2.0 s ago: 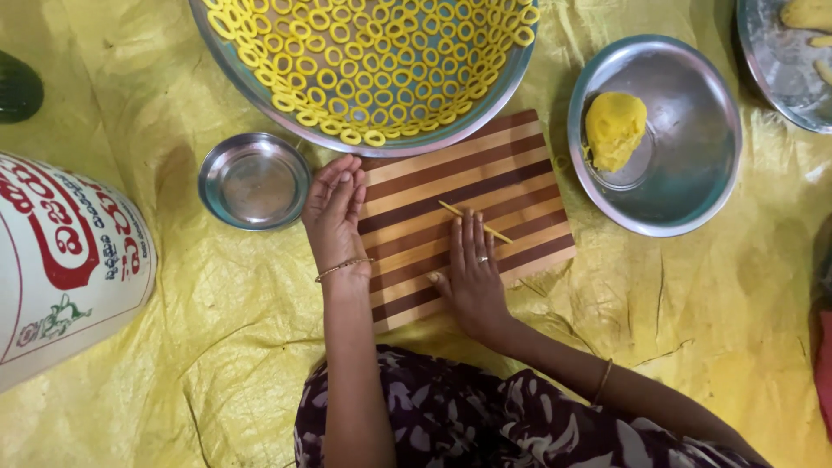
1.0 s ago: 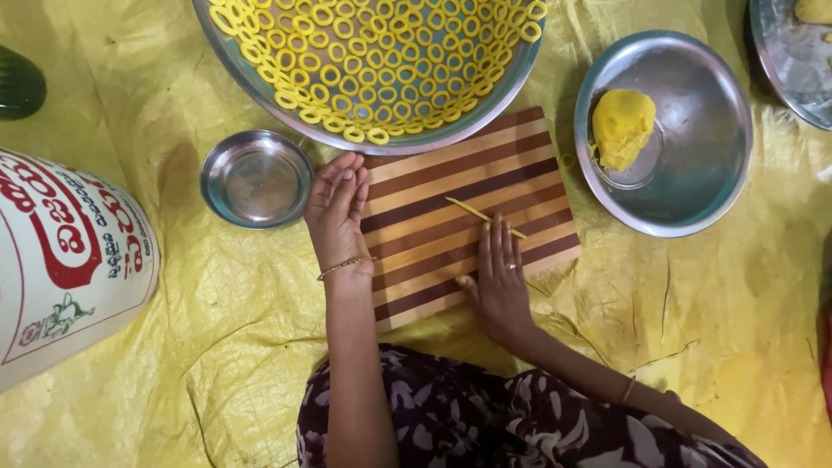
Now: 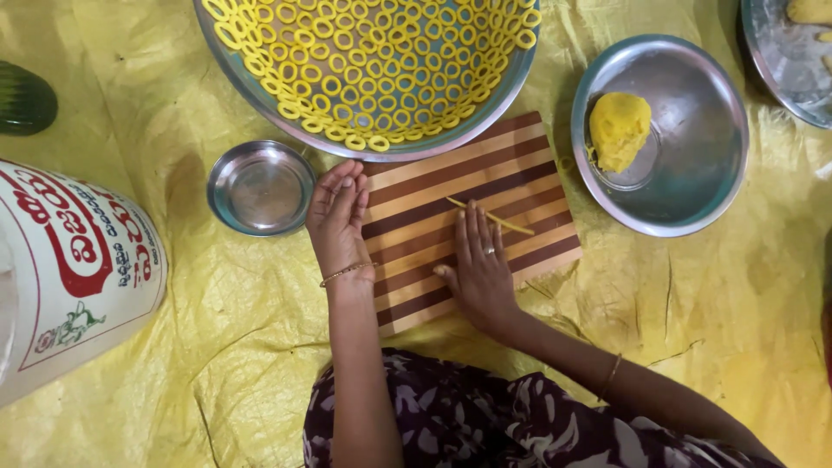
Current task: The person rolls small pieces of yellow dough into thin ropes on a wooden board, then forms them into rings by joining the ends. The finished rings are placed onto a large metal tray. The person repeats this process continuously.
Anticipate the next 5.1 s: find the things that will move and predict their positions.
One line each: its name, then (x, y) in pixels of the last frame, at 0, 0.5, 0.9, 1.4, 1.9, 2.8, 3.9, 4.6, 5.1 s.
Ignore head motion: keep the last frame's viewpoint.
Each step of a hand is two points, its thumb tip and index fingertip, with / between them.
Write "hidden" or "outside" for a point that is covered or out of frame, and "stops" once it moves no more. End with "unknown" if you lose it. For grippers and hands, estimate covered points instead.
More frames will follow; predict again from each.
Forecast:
thin yellow dough rope: (491, 216) (493, 212) (482, 240) (488, 225) (490, 216) (494, 233) (481, 262) (478, 249) (480, 261)
left hand: (351, 179)/(345, 165) (352, 178)/(348, 165) (350, 178)/(346, 165) (350, 181)/(346, 168) (347, 183)/(343, 170) (394, 238)/(397, 180) stops
right hand: (433, 263)/(463, 208) (453, 256)/(478, 206) (484, 292)/(512, 246) (470, 286)/(496, 237) (466, 270)/(494, 220) (497, 183)/(512, 135) (463, 309)/(484, 257) (459, 291)/(480, 235) (462, 310)/(480, 258)

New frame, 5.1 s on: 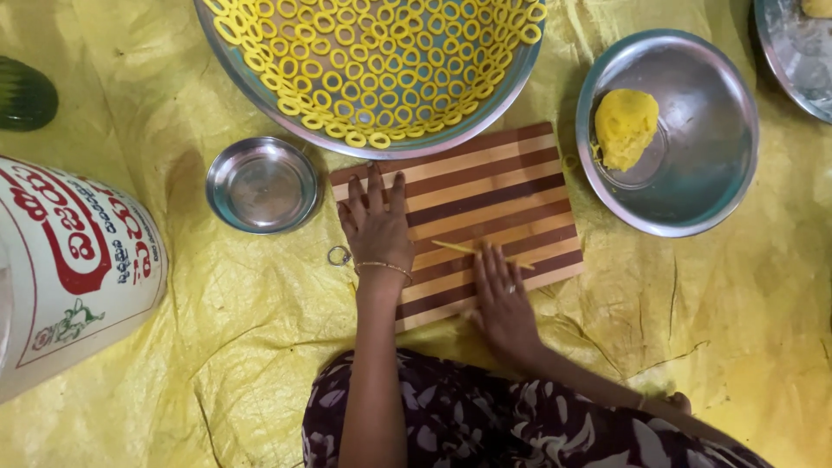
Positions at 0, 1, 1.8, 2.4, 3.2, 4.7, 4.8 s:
thin yellow dough rope: (482, 255) (491, 241) (493, 210) stops
left hand: (394, 233)/(396, 173) (396, 231)/(397, 174) (401, 234)/(400, 175) (406, 234)/(401, 174) (415, 207)/(407, 173) (434, 205)/(438, 184) (451, 209)/(453, 193)
right hand: (463, 304)/(482, 252) (496, 299)/(520, 250) (470, 240)/(498, 188) (452, 240)/(477, 186) (459, 205)/(458, 203) (548, 231)/(556, 205) (536, 230)/(534, 210)

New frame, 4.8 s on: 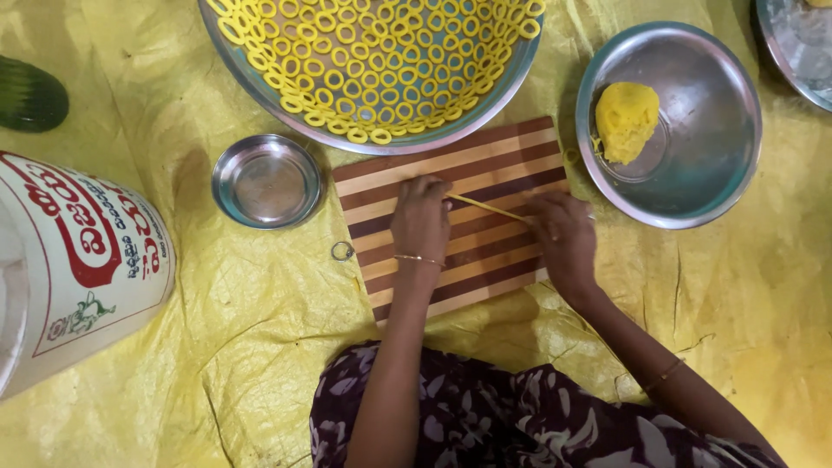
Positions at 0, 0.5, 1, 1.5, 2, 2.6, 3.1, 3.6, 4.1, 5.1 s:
thin yellow dough rope: (494, 209) (483, 199) (491, 185) (485, 198) (494, 204) (499, 206) (507, 218) (484, 233) (496, 209) (496, 209)
small yellow dough ring: hidden hidden hidden hidden (493, 193) (501, 196) (478, 182) (470, 183) (472, 191) (412, 128)
left hand: (448, 204)/(449, 188) (451, 199)/(457, 196) (480, 206)/(472, 196) (480, 200)/(480, 192) (487, 205)/(488, 195) (489, 207)/(502, 191) (474, 191)/(473, 182) (464, 188)/(468, 179) (468, 193)/(469, 185) (362, 166)/(362, 154)
right hand: (532, 224)/(530, 204) (506, 206)/(510, 199) (516, 193)/(513, 182) (504, 210)/(504, 200) (503, 212)/(510, 196) (509, 208)/(513, 194) (517, 216)/(510, 207) (491, 240)/(476, 224) (484, 196)/(479, 177) (427, 137)/(409, 126)

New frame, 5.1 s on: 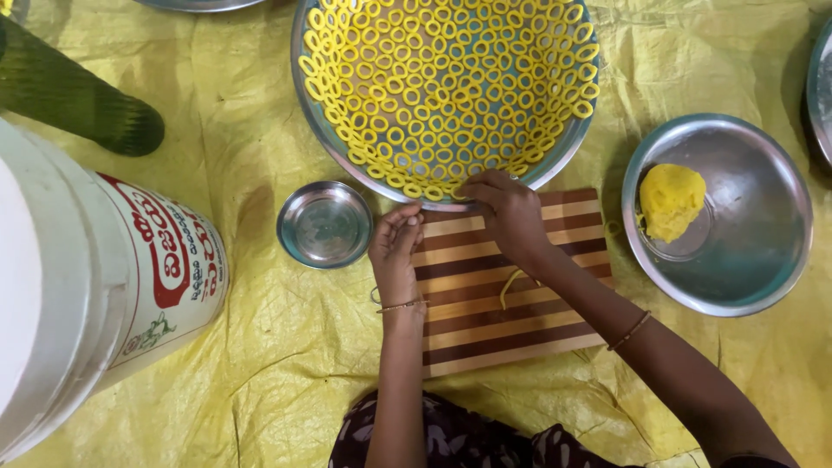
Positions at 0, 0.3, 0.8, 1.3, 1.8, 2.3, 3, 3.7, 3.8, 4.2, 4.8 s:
left hand: (414, 218)/(415, 207) (411, 215)/(412, 205) (437, 226)/(436, 213) (448, 269)/(453, 262) (362, 359)/(374, 342) (430, 316)/(445, 297) (450, 325)/(456, 299) (472, 345)/(471, 314) (472, 346)/(470, 315) (469, 356)/(468, 325) (470, 365)/(467, 335)
right hand: (478, 199)/(463, 188) (491, 198)/(480, 188) (601, 303)/(597, 293) (764, 349)/(765, 338) outside outside (715, 188)/(723, 178) (686, 192)/(707, 180) (688, 190)/(709, 181) (720, 188)/(730, 184) (710, 194)/(715, 200)

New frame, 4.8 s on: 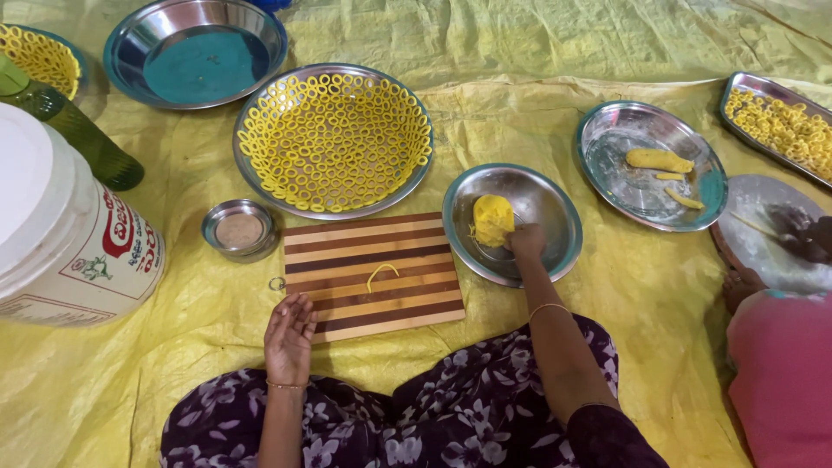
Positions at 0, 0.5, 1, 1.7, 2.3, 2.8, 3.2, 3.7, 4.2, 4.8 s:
thin yellow dough rope: (382, 268) (382, 268) (382, 268) (382, 268) (377, 275) (358, 308) (374, 305) (372, 306) (368, 316) (368, 313)
left hand: (288, 309)/(294, 295) (286, 310)/(292, 296) (288, 312)/(292, 299) (307, 310)/(312, 299) (311, 315)/(317, 303) (338, 310)/(349, 300) (365, 328)/(371, 318) (356, 319)/(364, 314) (359, 319)/(364, 318) (363, 319)/(364, 312)
right hand: (505, 230)/(510, 234) (504, 226)/(510, 234) (509, 215)/(507, 218) (507, 231)/(494, 226) (392, 270)/(391, 267) (375, 296)/(365, 297) (383, 306)/(377, 294) (387, 308)/(384, 298) (377, 323)/(376, 313) (376, 320)/(375, 310)

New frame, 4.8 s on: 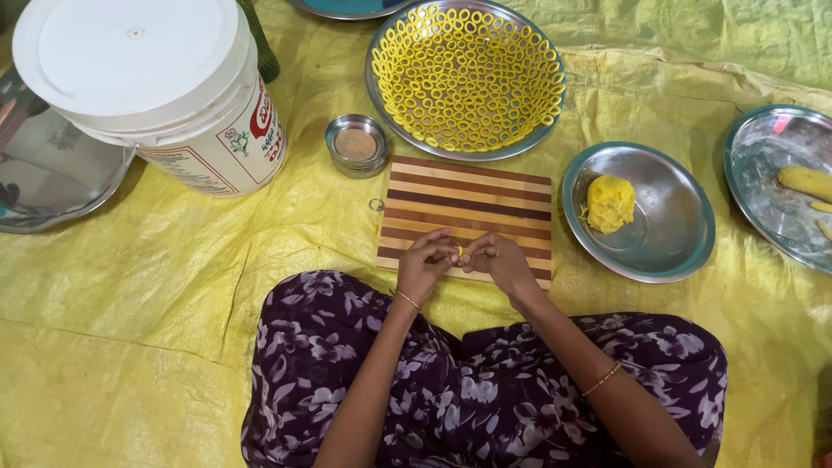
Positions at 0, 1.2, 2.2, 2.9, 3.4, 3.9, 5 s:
left hand: (455, 258)/(457, 251) (440, 248)/(446, 245) (446, 256)/(449, 249) (447, 259)/(449, 249) (451, 264)/(454, 252) (452, 264)/(452, 255) (445, 256)/(447, 254)
right hand: (468, 261)/(468, 253) (609, 218)/(588, 202) (460, 256)/(457, 247) (461, 256)/(460, 248) (461, 259)/(461, 249) (465, 254)/(459, 240) (459, 260)/(459, 246)

